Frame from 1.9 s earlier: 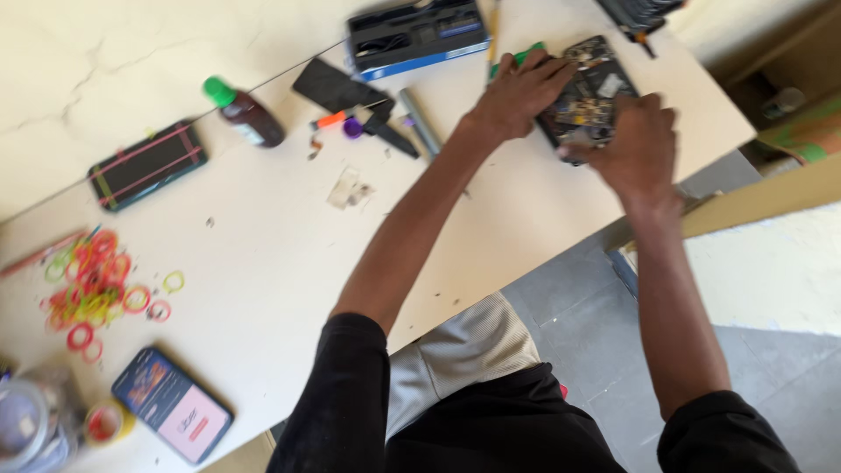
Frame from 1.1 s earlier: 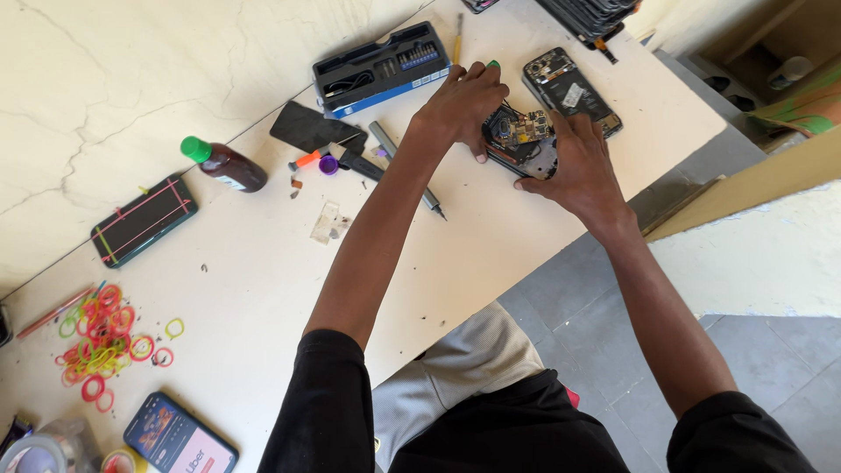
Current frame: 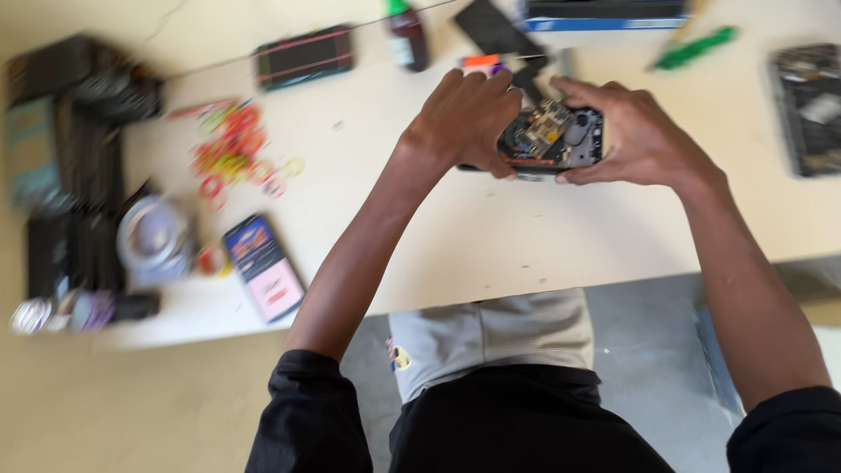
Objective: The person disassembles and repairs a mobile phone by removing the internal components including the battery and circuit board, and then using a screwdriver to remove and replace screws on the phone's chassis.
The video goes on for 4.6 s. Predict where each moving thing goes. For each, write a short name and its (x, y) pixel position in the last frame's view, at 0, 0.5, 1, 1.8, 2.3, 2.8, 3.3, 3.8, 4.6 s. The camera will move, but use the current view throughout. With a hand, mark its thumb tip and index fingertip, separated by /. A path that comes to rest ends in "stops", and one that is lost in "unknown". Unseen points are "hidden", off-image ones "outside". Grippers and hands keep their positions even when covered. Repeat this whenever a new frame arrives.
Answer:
black phone frame with battery and orange cable: (539, 139) (404, 202) (406, 200) (406, 200) (406, 200) (406, 200) (411, 194) (423, 174) (440, 185)
phone circuit board: (545, 127) (384, 187) (385, 186) (378, 156) (416, 125) (388, 127) (362, 127) (327, 127) (327, 127)
left hand: (505, 175)/(497, 116) (398, 243)/(362, 211) (369, 106)/(360, 116) (386, 138)/(393, 128) (387, 153)/(390, 120) (382, 167)/(388, 115) (383, 168)/(390, 118) (385, 164)/(386, 112) (380, 193)/(394, 138)
right hand: (565, 188)/(557, 79) (429, 212)/(359, 150) (398, 155)/(384, 130) (404, 165)/(402, 150) (445, 123)/(434, 113) (427, 126)/(419, 118) (422, 150)/(418, 136) (432, 125)/(422, 116) (445, 139)/(430, 130)

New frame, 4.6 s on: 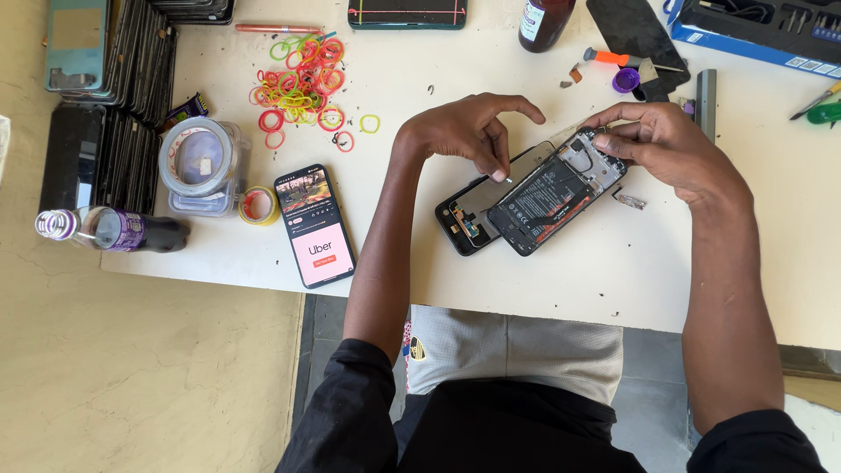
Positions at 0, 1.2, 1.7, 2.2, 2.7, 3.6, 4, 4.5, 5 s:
black phone frame with battery and orange cable: (557, 192) (504, 117) (502, 103) (487, 109) (480, 129) (506, 180) (507, 187) stops
phone circuit board: (600, 151) (600, 151) (600, 151) (600, 151) (600, 151) (621, 156) (578, 146) (545, 164) (568, 151)
left hand: (500, 184)/(541, 124) (496, 37)/(552, 46) (470, 46)/(519, 16) (464, 55)/(509, 26) (473, 69)/(512, 72) (544, 141)/(534, 142) (536, 138)/(524, 146) (525, 125)/(497, 150) (507, 162)/(530, 120)
right hand: (597, 147)/(580, 129) (597, 82)/(592, 67) (552, 153)/(552, 146) (502, 216)/(498, 200) (528, 209)/(526, 203) (608, 168)/(594, 121) (582, 151)/(587, 121) (554, 150)/(557, 134) (586, 134)/(585, 120)

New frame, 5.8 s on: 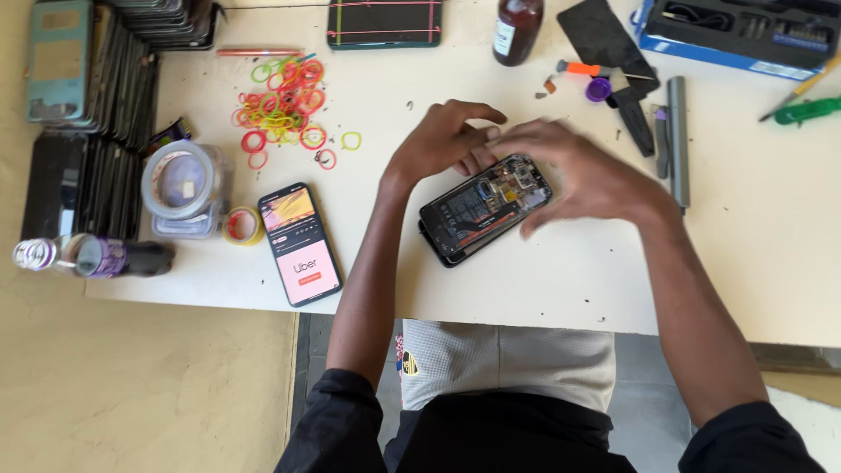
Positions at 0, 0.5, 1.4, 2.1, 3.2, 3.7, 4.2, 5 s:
black phone frame with battery and orange cable: (485, 205) (480, 220) (774, 192) (804, 177) stops
phone circuit board: (507, 185) (505, 198) (836, 213) outside outside outside outside hidden
phone display panel with grey metal back: (476, 246) (477, 260) (818, 232) (774, 170) stops
phone body with white-stickered battery: hidden outside outside outside outside (615, 163) (514, 185) (490, 186)
left hand: (496, 131)/(505, 120) (501, 104)/(497, 96) outside outside outside (655, 60)/(623, 79) (544, 102)/(526, 123) (507, 101)/(496, 114)
right hand: (525, 239)/(491, 154) (523, 245)/(479, 181) (774, 246)/outside outside outside (616, 216)/(688, 161) (517, 231)/(547, 171) (491, 228)/(496, 160)

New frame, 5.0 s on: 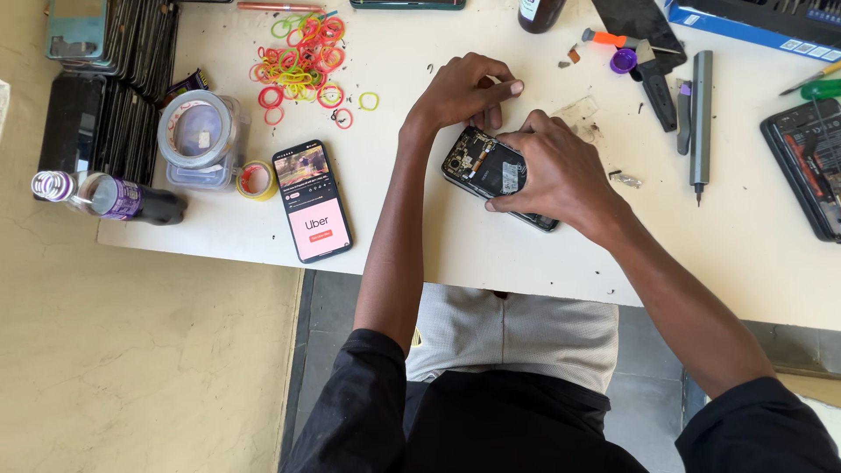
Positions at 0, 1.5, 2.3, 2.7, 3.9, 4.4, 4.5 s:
phone body with white-stickered battery: (497, 173) (546, 104) (488, 90) (475, 89) stops
left hand: (521, 86)/(508, 100) (500, 24)/(595, 28) (441, 3)/(541, 14) (422, 6)/(521, 11) (408, 12)/(503, 5) (415, 15)/(505, 13) (413, 16)/(502, 12)
right hand: (496, 214)/(505, 146) (530, 120)/(570, 61) (561, 126)/(552, 119) (538, 181)/(533, 167) (537, 174)/(521, 160) (537, 179)/(510, 162) (538, 178)/(511, 161)

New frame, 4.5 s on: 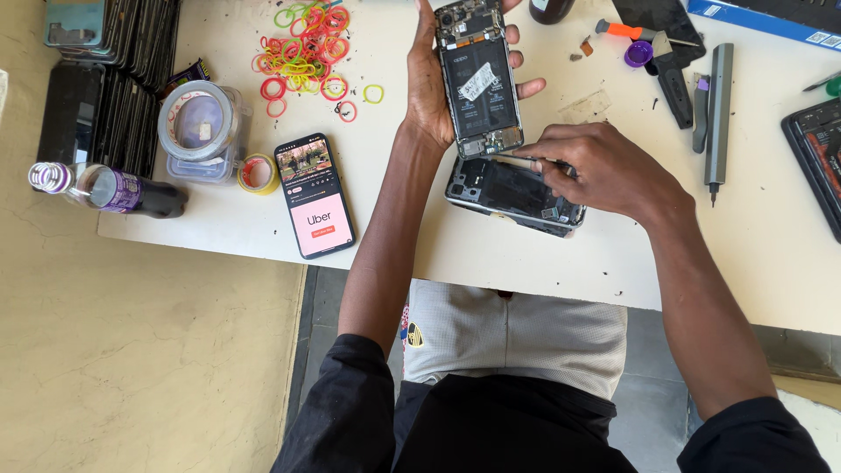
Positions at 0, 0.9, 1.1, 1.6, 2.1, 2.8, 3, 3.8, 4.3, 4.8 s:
phone body with white-stickered battery: (478, 79) (491, 85) (513, 99) (518, 104) (521, 102) (527, 104) (519, 101) (500, 96) (504, 99) (515, 104)
silver phone midframe with black sheet: (515, 191) (624, 92) (612, 84) (534, 88) (524, 97) (528, 104) (520, 100) (501, 95) (507, 95) (518, 99)
left hand: (419, 3)/outside (439, 6)/outside (452, 27)/(535, 11) (456, 41)/(535, 12) (474, 31)/(529, 4) (502, 55)/(529, 13) (493, 57)/(512, 13) (459, 36)/(486, 25) (473, 43)/(492, 34) (480, 49)/(499, 27)
right hand: (546, 174)/(518, 157) (646, 85)/(618, 105) (616, 103)/(601, 106) (582, 104)/(569, 62) (562, 114)/(553, 71) (559, 117)/(575, 80) (566, 104)/(568, 99) (528, 144)/(546, 134) (544, 145)/(550, 150) (524, 154)/(519, 162)

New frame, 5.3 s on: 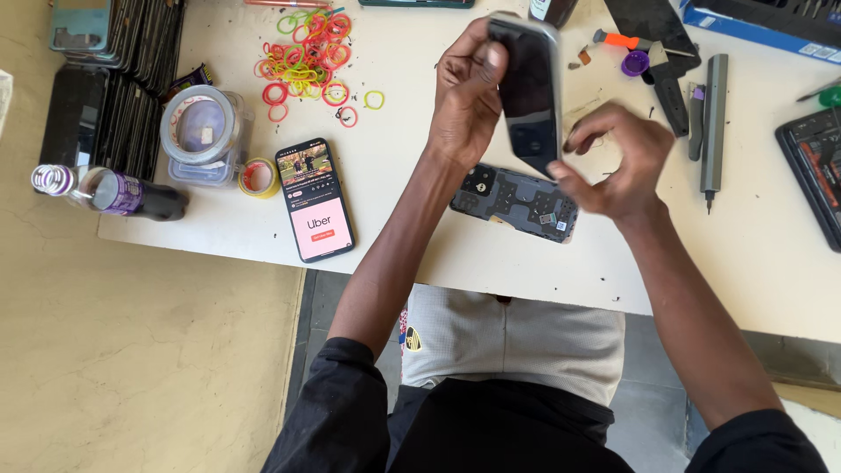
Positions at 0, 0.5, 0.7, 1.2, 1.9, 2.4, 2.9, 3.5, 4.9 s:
phone body with white-stickered battery: (528, 96) (568, 129) (565, 129) (553, 116) (526, 100) (519, 96) (527, 90) (588, 140) (546, 109)
silver phone midframe with black sheet: (555, 95) (590, 98) (590, 97) (561, 68) (544, 98) (531, 94) (535, 85) (602, 119) (567, 106)
left hand: (505, 56)/(509, 35) (564, 109)/(555, 91) (568, 110)/(551, 102) (550, 96)/(555, 67) (494, 66)/(503, 54) (474, 61)/(490, 56) (469, 60)/(495, 58) (569, 164)/(583, 113) (529, 85)/(521, 45)
right hand: (552, 154)/(574, 137) (590, 122)/(613, 99) (587, 127)/(610, 99) (559, 128)/(595, 101) (528, 134)/(564, 116) (524, 140)/(562, 119) (536, 147)/(572, 121) (576, 136)/(612, 105) (555, 138)/(581, 126)

